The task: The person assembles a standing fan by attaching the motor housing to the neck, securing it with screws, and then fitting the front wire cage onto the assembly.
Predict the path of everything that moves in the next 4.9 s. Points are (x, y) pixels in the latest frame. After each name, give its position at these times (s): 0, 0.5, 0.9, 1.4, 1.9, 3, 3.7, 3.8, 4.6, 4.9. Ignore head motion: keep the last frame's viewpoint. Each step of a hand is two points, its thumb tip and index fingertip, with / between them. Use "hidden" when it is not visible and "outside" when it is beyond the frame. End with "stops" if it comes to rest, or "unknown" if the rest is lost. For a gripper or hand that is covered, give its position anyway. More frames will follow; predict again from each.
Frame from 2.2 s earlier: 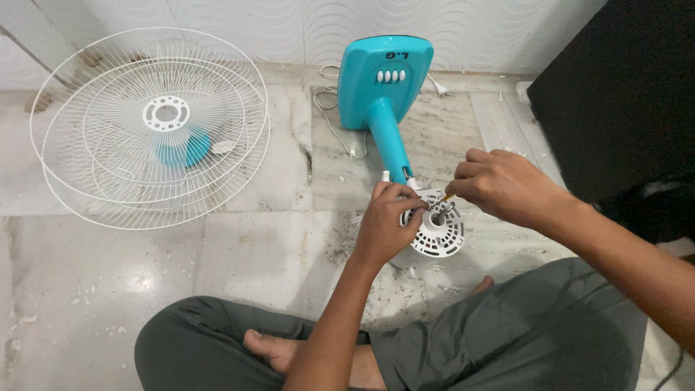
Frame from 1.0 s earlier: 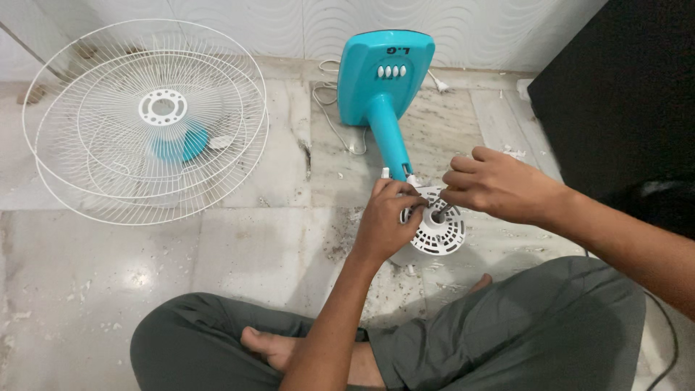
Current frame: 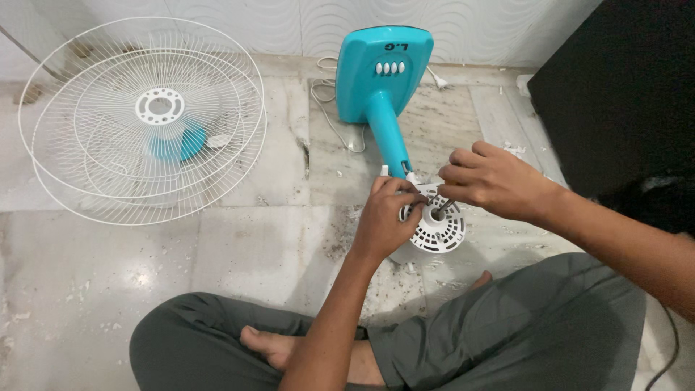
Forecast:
left hand: (420, 208)/(424, 200) (420, 209)/(424, 201) (421, 209)/(425, 202) (420, 208)/(424, 200) (420, 208)/(423, 199) (412, 195)/(416, 182) stops
right hand: (461, 193)/(444, 188) (463, 194)/(447, 189) (462, 195)/(446, 188) (463, 197)/(446, 189) (472, 198)/(462, 187) (460, 188)/(446, 179) (460, 183)/(445, 177) (461, 185)/(452, 179) (458, 187)/(466, 177) (453, 194)/(448, 179)

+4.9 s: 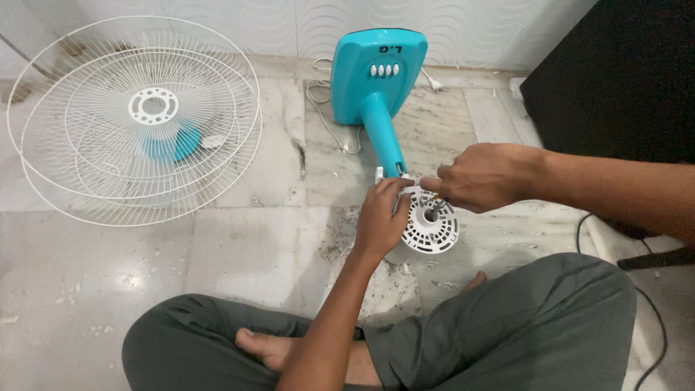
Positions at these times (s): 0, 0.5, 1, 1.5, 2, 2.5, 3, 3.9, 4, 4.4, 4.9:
right hand: (447, 194)/(443, 179) (454, 186)/(456, 177) (456, 183)/(434, 175) (452, 195)/(459, 183) (451, 187)/(446, 177) (436, 194)/(448, 185) (456, 191)/(445, 181) (452, 183)/(443, 178) (450, 180)/(447, 173) (448, 197)/(462, 189) (434, 204)/(451, 196)

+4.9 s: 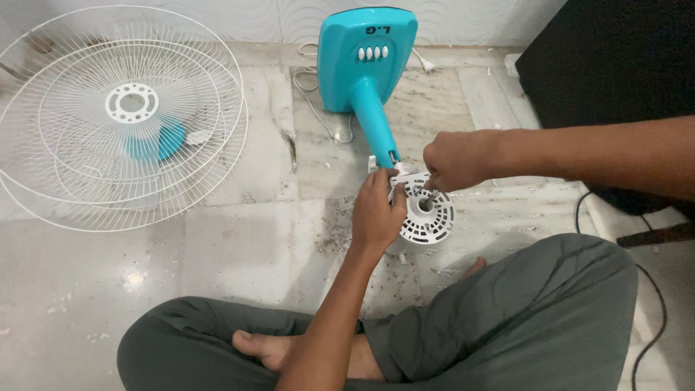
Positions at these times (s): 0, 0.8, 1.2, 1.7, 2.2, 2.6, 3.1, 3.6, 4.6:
teal fan body with white motor housing: (371, 113) (372, 112) (371, 113) (373, 114) (371, 113) (372, 115) (375, 108) (370, 110) (488, 142)
yellow-handled screwdriver: (429, 184) (424, 179) (427, 184) (430, 185) (425, 185) (431, 189) (444, 138) (447, 152) (452, 176)
left hand: (400, 186)/(395, 172) (400, 184)/(393, 172) (402, 186)/(395, 172) (402, 186)/(397, 173) (398, 184)/(393, 172) (398, 188)/(396, 177) (443, 204)/(398, 167) (452, 231)/(399, 184) (434, 217)/(364, 174)
right hand: (428, 190)/(445, 180) (442, 174)/(452, 167) (431, 189)/(451, 176) (447, 174)/(448, 163) (443, 180)/(449, 176) (448, 186)/(453, 186) (444, 148)/(446, 140) (410, 151)/(396, 165) (457, 154)/(442, 161)

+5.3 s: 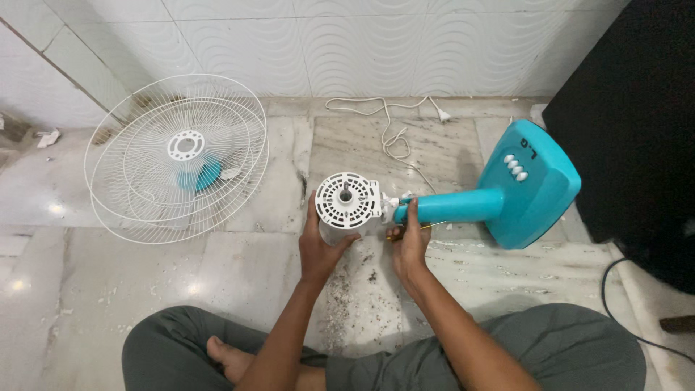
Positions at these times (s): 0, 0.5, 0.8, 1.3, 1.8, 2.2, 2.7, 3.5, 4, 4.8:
yellow-handled screwdriver: (415, 230) (402, 235) (396, 243) (375, 266) (379, 260) (378, 267) (374, 261) stops
white wire fan cage with white ring hub: (186, 146) (186, 146) (186, 146) (186, 146) (186, 146) (177, 150) (194, 145) (186, 162) (195, 115) (403, 178)
left hand: (362, 236)/(311, 191) (359, 234)/(312, 192) (359, 230)/(311, 190) (297, 222)/(264, 206) (172, 221)/(159, 233) (175, 210)/(151, 232) (186, 211)/(190, 210) (175, 223)/(168, 221) (193, 231)/(184, 205) (265, 210)/(296, 201)
right hand: (414, 201)/(412, 208) (412, 205)/(405, 217) (429, 225)/(397, 227) (365, 256)/(370, 246) (359, 252)/(373, 236) (359, 242)/(371, 241) (365, 241)/(375, 241) (370, 242)/(378, 244) (408, 222)/(403, 235) (558, 201)/(507, 146)

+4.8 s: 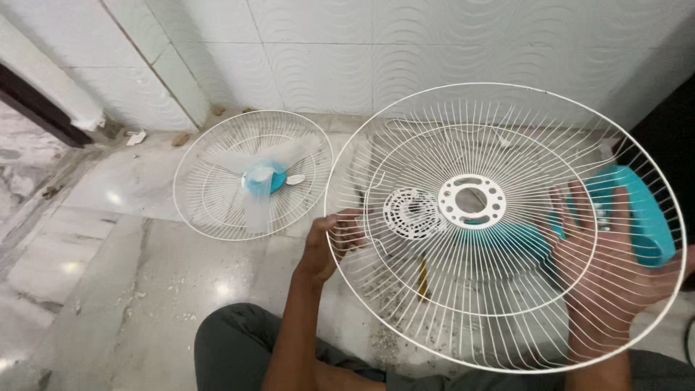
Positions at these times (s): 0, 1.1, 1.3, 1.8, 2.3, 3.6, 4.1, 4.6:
white wire fan cage with white ring hub: (471, 201) (419, 190) (418, 191) (415, 198) stops
left hand: (332, 216)/(360, 211) (287, 187)/(334, 175) (288, 188)/(334, 175) (294, 197)/(334, 183) (290, 190)/(333, 181) (291, 185)/(333, 178) (295, 191)/(333, 184) (294, 192)/(331, 187)
right hand: (680, 248)/(604, 182) (570, 205)/(535, 182) (565, 204)/(532, 181) (550, 209)/(522, 191) (546, 217)/(523, 198) (537, 223)/(519, 208) (537, 216)/(528, 209) (532, 219)/(534, 209)

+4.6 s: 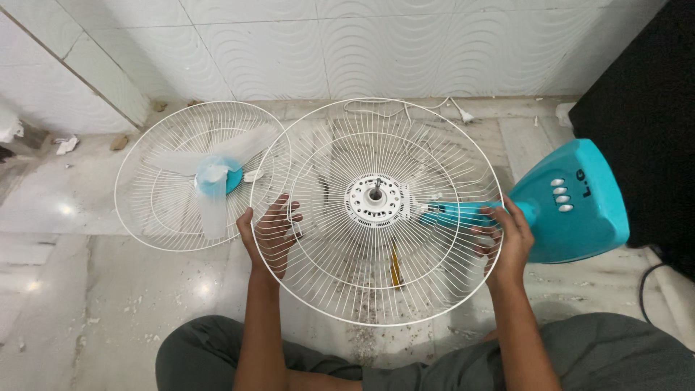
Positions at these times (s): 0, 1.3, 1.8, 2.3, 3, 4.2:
left hand: (247, 210)/(289, 195) (377, 222)/(369, 207) (381, 230)/(366, 210) (385, 230)/(359, 202) (337, 246)/(311, 225) (244, 193)/(235, 179)
right hand: (499, 209)/(500, 196) (496, 204)/(473, 206) (495, 200)/(479, 206) (509, 213)/(473, 206) (509, 232)/(482, 233) (503, 231)/(474, 227)

